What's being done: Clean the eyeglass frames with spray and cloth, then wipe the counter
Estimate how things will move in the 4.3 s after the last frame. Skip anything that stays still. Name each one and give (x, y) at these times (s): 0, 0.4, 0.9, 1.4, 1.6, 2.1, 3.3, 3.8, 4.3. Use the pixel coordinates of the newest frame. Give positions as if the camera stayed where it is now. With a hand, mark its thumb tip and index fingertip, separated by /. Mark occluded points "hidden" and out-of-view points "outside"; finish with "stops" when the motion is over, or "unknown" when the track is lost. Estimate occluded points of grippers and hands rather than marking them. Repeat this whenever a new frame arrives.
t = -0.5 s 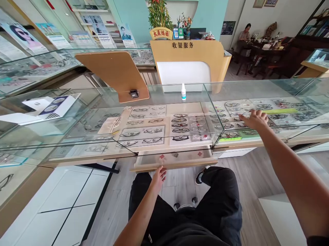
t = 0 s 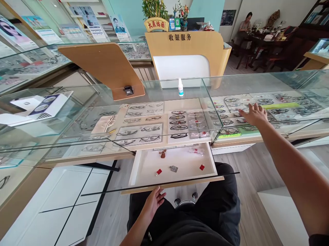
thin eyeglass frames with red tag: hidden hidden hidden (198, 126) (198, 126) (198, 126) (199, 126) (203, 136) (208, 127)
left hand: (162, 187)/(162, 189) (167, 198)/(169, 193) (197, 136)/(198, 127) (200, 133)/(198, 128) (201, 133)/(199, 128) (199, 134)/(198, 129) (199, 132)/(199, 133) (200, 135)/(200, 138) (205, 128)/(203, 132)

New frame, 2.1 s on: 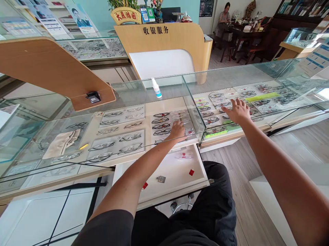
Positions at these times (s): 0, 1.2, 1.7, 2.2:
thin eyeglass frames with red tag: (184, 127) (185, 128) (189, 139) (188, 135)
left hand: (186, 136)/(185, 131) (186, 134)/(186, 135) (186, 138)/(186, 141) (184, 136)/(184, 140)

